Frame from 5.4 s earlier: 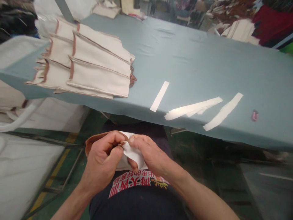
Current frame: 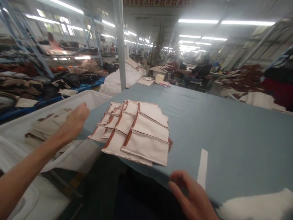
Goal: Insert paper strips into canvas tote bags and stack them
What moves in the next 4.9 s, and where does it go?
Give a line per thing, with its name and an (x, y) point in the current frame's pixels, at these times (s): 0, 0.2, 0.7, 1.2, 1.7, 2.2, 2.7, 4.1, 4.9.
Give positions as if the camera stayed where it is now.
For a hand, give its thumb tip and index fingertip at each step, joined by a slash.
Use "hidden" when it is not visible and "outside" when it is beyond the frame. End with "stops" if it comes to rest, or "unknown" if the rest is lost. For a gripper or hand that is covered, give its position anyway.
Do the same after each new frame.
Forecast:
cream canvas tote bag with brown lining: (148, 141) (148, 141) (152, 130) outside outside outside outside outside outside
left hand: (91, 110)/(95, 106) (122, 129)/(126, 123) (134, 125)/(133, 120) (138, 121)/(135, 115) outside outside outside outside outside
right hand: (170, 181)/(171, 181) (156, 144)/(156, 139) (170, 128)/(169, 129) outside outside outside outside outside outside

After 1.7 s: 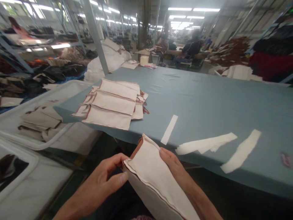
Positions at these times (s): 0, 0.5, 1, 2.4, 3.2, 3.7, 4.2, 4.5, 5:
cream canvas tote bag with brown lining: (156, 183) (165, 197) (155, 178) (135, 192) (147, 198) (156, 185) (151, 173) (149, 168) (158, 161)
left hand: (132, 171)/(133, 175) (152, 181)/(148, 193) (152, 178)/(157, 189) (140, 189)/(137, 205) (146, 192)/(143, 208) unknown
right hand: (158, 149)/(157, 162) (154, 165)/(154, 168) (154, 176)/(158, 179) (146, 198)/(145, 207) (144, 186)/(141, 185) (148, 172)/(147, 178) (164, 145)/(168, 140) (166, 140)/(166, 141) (171, 134)/(173, 140)

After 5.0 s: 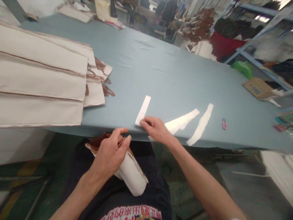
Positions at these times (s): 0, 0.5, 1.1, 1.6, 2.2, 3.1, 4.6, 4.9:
cream canvas tote bag with brown lining: (124, 164) (140, 167) (132, 197) outside (96, 218) outside outside outside
white paper strip: (143, 111) (148, 125) (117, 162) (108, 183) (104, 204) (120, 194) (109, 203) (111, 211)
left hand: (130, 136)/(129, 133) (155, 146)/(151, 138) (123, 162)/(129, 153) (102, 194)/(119, 183) (120, 214)/outside (108, 205)/(110, 172) (104, 213)/outside (103, 216)/outside
right hand: (141, 122)/(144, 129) (159, 117)/(150, 122) (145, 160)/(139, 167) (139, 176)/(137, 179) (100, 215)/outside (112, 195)/(126, 210) (102, 206)/(109, 204) outside/(112, 212)

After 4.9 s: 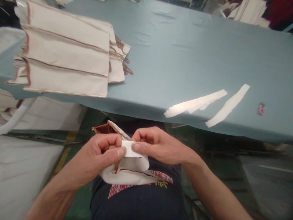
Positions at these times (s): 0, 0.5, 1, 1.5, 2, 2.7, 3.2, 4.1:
cream canvas tote bag with brown lining: (126, 162) (120, 163) (120, 163) (120, 163) (120, 163) (100, 165) (123, 156) (125, 161)
white paper strip: (134, 152) (133, 141) (119, 135) (117, 140) (127, 148) (121, 153) (137, 155) (133, 152)
left hand: (129, 150)/(115, 165) (119, 146)/(113, 164) (118, 137)/(122, 131) (118, 140)/(124, 132) (84, 143)/(92, 166) (90, 173)/(98, 175) (116, 136)/(120, 151) (120, 141)/(123, 157)
right hand: (125, 152)/(135, 150) (153, 131)/(145, 131) (122, 138)/(122, 130) (122, 140)/(117, 145) (124, 145)/(129, 149) (117, 151)/(123, 156) (129, 155)/(141, 164) (128, 148)/(136, 156)

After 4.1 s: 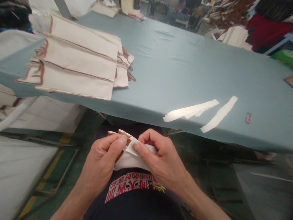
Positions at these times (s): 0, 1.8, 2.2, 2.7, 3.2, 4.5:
cream canvas tote bag with brown lining: (130, 156) (137, 150) (131, 146) (133, 150) (134, 147) (128, 142)
left hand: (125, 139)/(126, 154) (128, 139)/(131, 147) (129, 145)/(132, 146) (118, 151)/(123, 151) (119, 149)/(122, 150) (130, 141)/(137, 144)
right hand: (133, 144)/(140, 152) (138, 138)/(139, 146) (134, 142)/(139, 149) (129, 149)/(137, 157) (127, 146)/(135, 153) (138, 127)/(137, 149)

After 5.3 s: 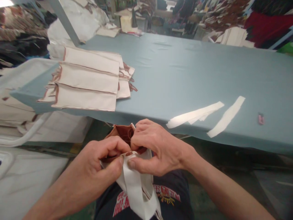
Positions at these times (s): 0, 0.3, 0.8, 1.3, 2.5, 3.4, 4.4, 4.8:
white paper strip: (136, 189) (134, 185) (141, 182) (138, 183) (141, 184) (141, 186) (145, 190) (147, 196)
left hand: (127, 155)/(130, 165) (126, 154)/(128, 161) (125, 157)/(128, 163) (124, 161)/(126, 166) (127, 163)/(126, 167) (121, 164)/(134, 161) (130, 159)/(126, 175) (137, 171)/(123, 183)
right hand: (128, 162)/(144, 157) (134, 154)/(140, 156) (134, 150)/(137, 155) (139, 154)/(136, 154) (126, 163)/(135, 161) (134, 160)/(136, 164) (143, 163)/(141, 167) (145, 173)/(146, 177)

